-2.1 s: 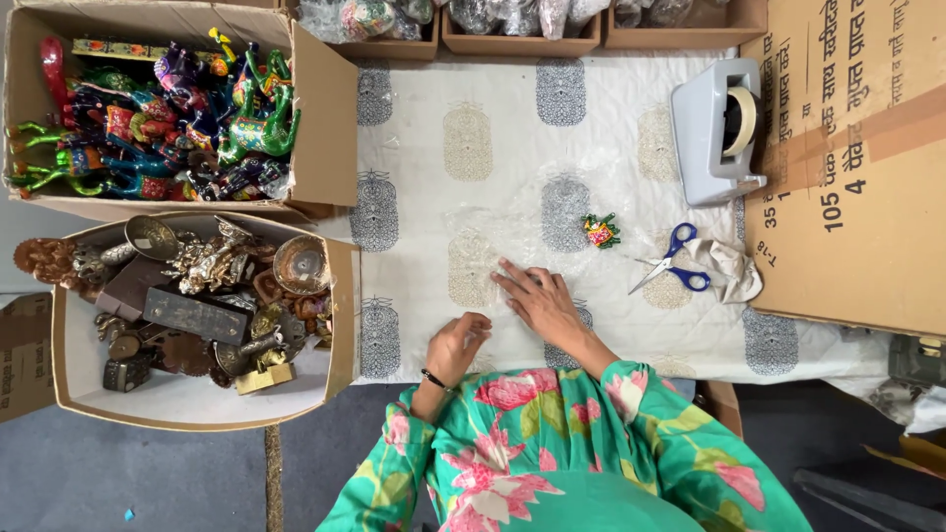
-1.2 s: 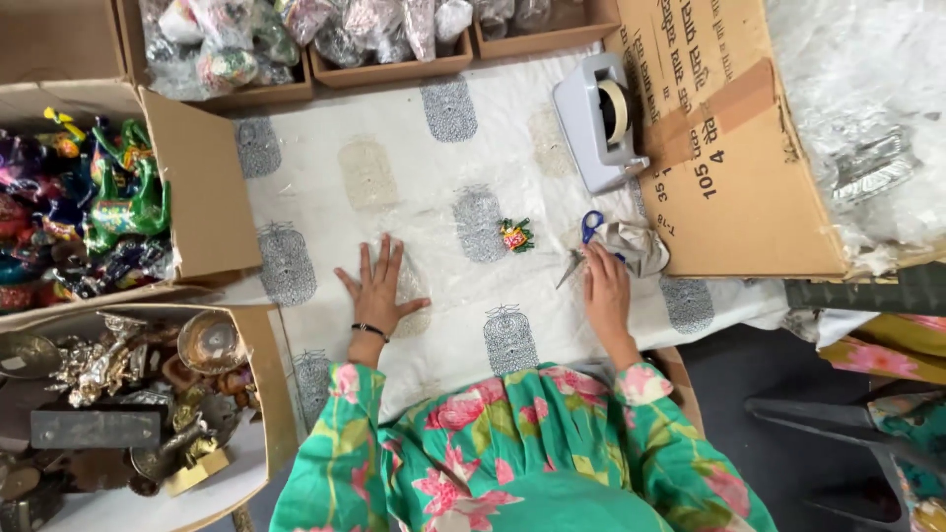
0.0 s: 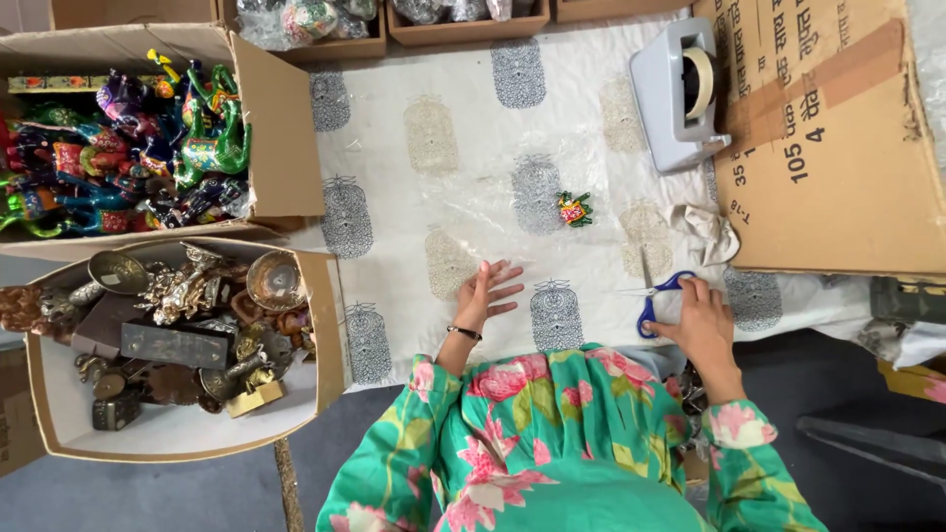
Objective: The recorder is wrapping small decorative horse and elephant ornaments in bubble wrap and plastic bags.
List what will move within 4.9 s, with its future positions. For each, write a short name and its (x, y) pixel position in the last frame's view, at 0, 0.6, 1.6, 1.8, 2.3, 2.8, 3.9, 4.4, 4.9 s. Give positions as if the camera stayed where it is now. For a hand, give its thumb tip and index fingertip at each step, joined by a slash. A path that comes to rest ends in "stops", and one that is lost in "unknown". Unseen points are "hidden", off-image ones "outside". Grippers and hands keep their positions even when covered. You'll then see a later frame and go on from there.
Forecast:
blue-handled scissors: (650, 293) (579, 312) (557, 305) (542, 300) (538, 308) (528, 315) (516, 308) (510, 308) (626, 262)
clear bubble wrap sheet: (498, 233) (506, 239) (505, 244) (504, 244) (501, 250) (502, 253) (498, 256) (496, 256) (499, 226)
left hand: (485, 260)/(503, 262) (507, 290)/(511, 286) (464, 316)/(467, 305) (452, 286)/(465, 295) (481, 314)/(478, 310) (482, 324)/(458, 291) (464, 319)/(438, 287) (468, 318)/(425, 287) (428, 280)/(426, 275)
right hand: (650, 326)/(683, 281) (604, 332)/(594, 316) (575, 317)/(584, 316) (559, 310)/(567, 314) (553, 319)/(564, 319) (553, 322)/(555, 322) (540, 318)/(544, 312) (532, 320)/(538, 314) (640, 284)/(655, 280)

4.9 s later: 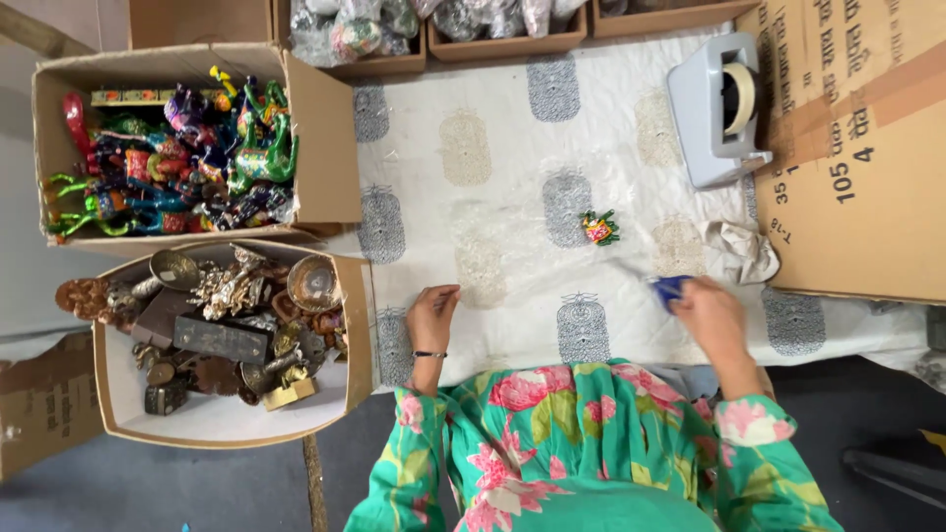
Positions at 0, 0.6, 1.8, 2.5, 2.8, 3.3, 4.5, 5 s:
blue-handled scissors: (658, 284) (707, 267) (704, 279) (704, 279) (695, 273) (674, 320) (601, 311) (601, 311)
small painted green elephant ornament: (599, 228) (599, 228) (601, 222) (613, 215) stops
clear bubble wrap sheet: (520, 254) (520, 254) (520, 254) (531, 237) (532, 241) (538, 249) (546, 248) (555, 239)
left hand: (456, 293)/(454, 288) (486, 271)/(484, 265) (473, 288)/(470, 272) (539, 306)/(521, 254) (530, 308)/(535, 306) (572, 296)/(578, 293) stops
right hand: (672, 306)/(688, 303) (748, 277)/(759, 277) (604, 241)/(605, 206) (624, 238)/(635, 205) (705, 292)/(717, 271) (675, 346)/(689, 340) (607, 334)/(607, 340) (606, 331)/(608, 336)

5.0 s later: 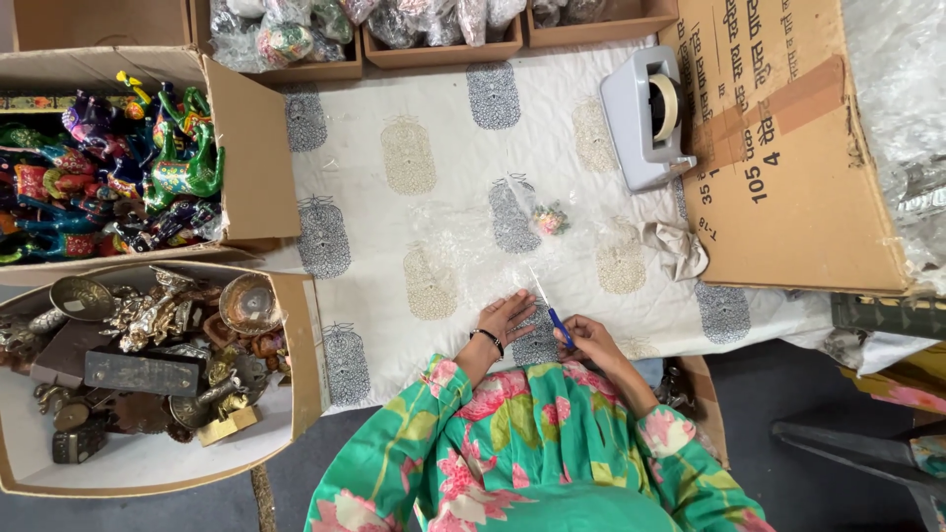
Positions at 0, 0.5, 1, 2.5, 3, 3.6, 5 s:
blue-handled scissors: (551, 312) (549, 309) (546, 293) (552, 274) (545, 271) (544, 253) (544, 238)
clear bubble wrap sheet: (503, 244) (504, 243) (507, 240) (513, 233) (513, 235) (512, 236) (513, 227)
right hand: (558, 331)/(560, 336) (556, 331)/(561, 336) (547, 305)/(555, 317) (541, 278)/(545, 293) (532, 278)/(540, 289) (525, 256)/(536, 275) (524, 236)/(530, 254)

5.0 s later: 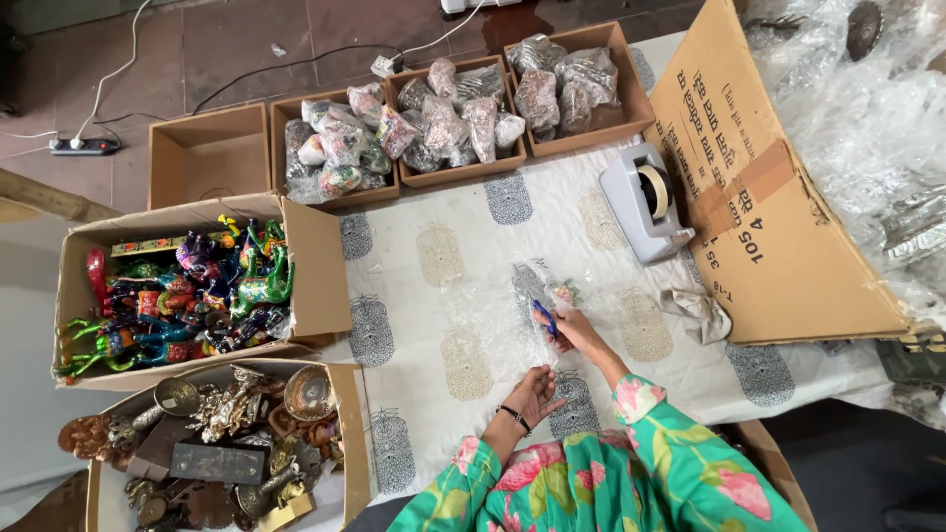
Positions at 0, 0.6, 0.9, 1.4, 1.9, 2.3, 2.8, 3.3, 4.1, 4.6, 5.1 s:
blue-handled scissors: (538, 307) (535, 308) (534, 305) (531, 307) (555, 337) (569, 366) stops
clear bubble wrap sheet: (525, 306) (525, 307) (523, 305) (552, 285) stops
clear bubble wrap offcut: hidden hidden hidden (514, 362) (420, 367) (439, 341) (534, 358) (566, 358) (907, 243) hidden hidden
left hand: (545, 368)/(548, 371) (546, 368)/(548, 371) (546, 372)/(550, 374) (552, 420)/(546, 425) (440, 405)/(431, 406) (491, 379)/(482, 378) (482, 353)/(495, 336) (560, 409)/(561, 402) (488, 369)/(494, 347) (502, 383)/(502, 357) (522, 352)/(527, 336)
right hand: (538, 314)/(546, 330) (532, 320)/(541, 333) (532, 312)/(543, 327) (527, 317)/(545, 327) (564, 357)/(576, 344) (588, 387)/(593, 355) (575, 337)/(533, 343) (582, 343)/(566, 342) (845, 264)/(882, 256) (824, 265)/(871, 292) (602, 325)/(607, 304)

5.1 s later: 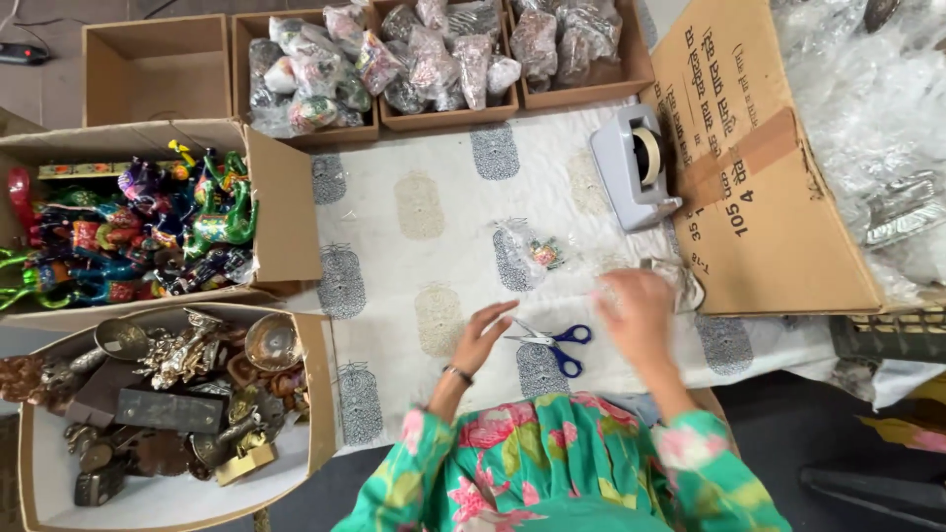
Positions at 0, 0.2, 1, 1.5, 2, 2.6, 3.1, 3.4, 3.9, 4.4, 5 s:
small painted green elephant ornament: (544, 254) (544, 254) (556, 241) (551, 250) (522, 282) (519, 277) (524, 276) (523, 272) (518, 270) (519, 273) (521, 290)
clear bubble wrap sheet: (538, 259) (532, 275) (523, 278) (511, 293) (513, 277) (511, 274) (516, 274) (516, 273) (514, 269) (516, 274) (520, 285)
left hand: (507, 321)/(513, 305) (529, 294)/(538, 288) (508, 302)/(508, 296) (485, 338)/(473, 310) (505, 330)/(502, 298) (495, 351)/(496, 323) (522, 332)/(527, 309) (515, 320)/(524, 310) (519, 315)/(521, 316) (516, 311)/(513, 292) (513, 293)/(509, 285)
right hand: (596, 300)/(604, 280) (550, 297)/(547, 283) (550, 261)/(571, 229) (547, 263)/(568, 246) (519, 292)/(535, 275) (517, 291)/(533, 265) (520, 285)/(535, 268) (525, 280)/(537, 263) (528, 278)/(531, 259) (536, 306)/(535, 290) (531, 289)/(537, 287)

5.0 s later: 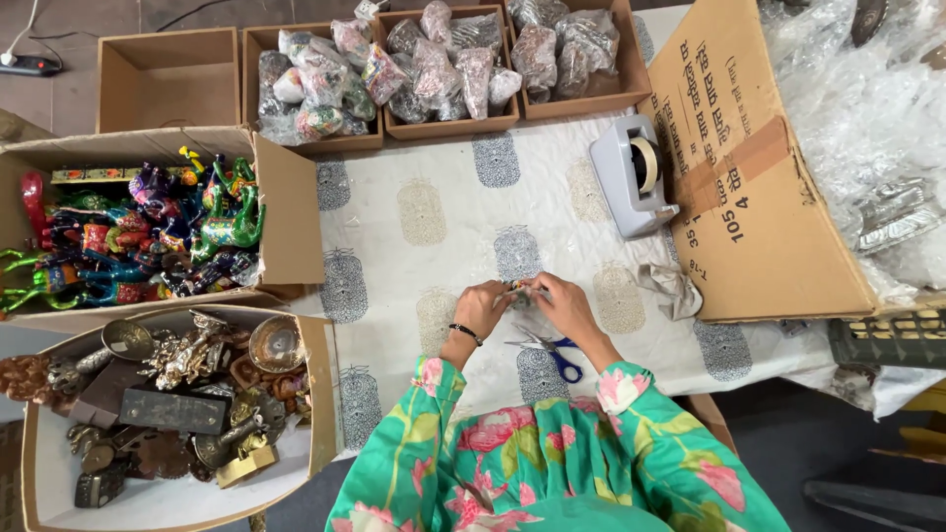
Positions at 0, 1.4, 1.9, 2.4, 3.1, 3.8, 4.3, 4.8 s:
left hand: (512, 296)/(509, 288) (517, 307)/(525, 283) (518, 302)/(520, 283) (514, 302)/(512, 287) (486, 296)/(481, 279) (536, 331)/(513, 278) (530, 328)/(515, 279) (496, 271)/(492, 256)
right hand: (530, 291)/(536, 289) (529, 306)/(536, 276) (531, 307)/(536, 289) (528, 307)/(537, 278) (527, 303)/(544, 293) (533, 292)/(549, 289) (524, 318)/(528, 282) (523, 322)/(526, 285)

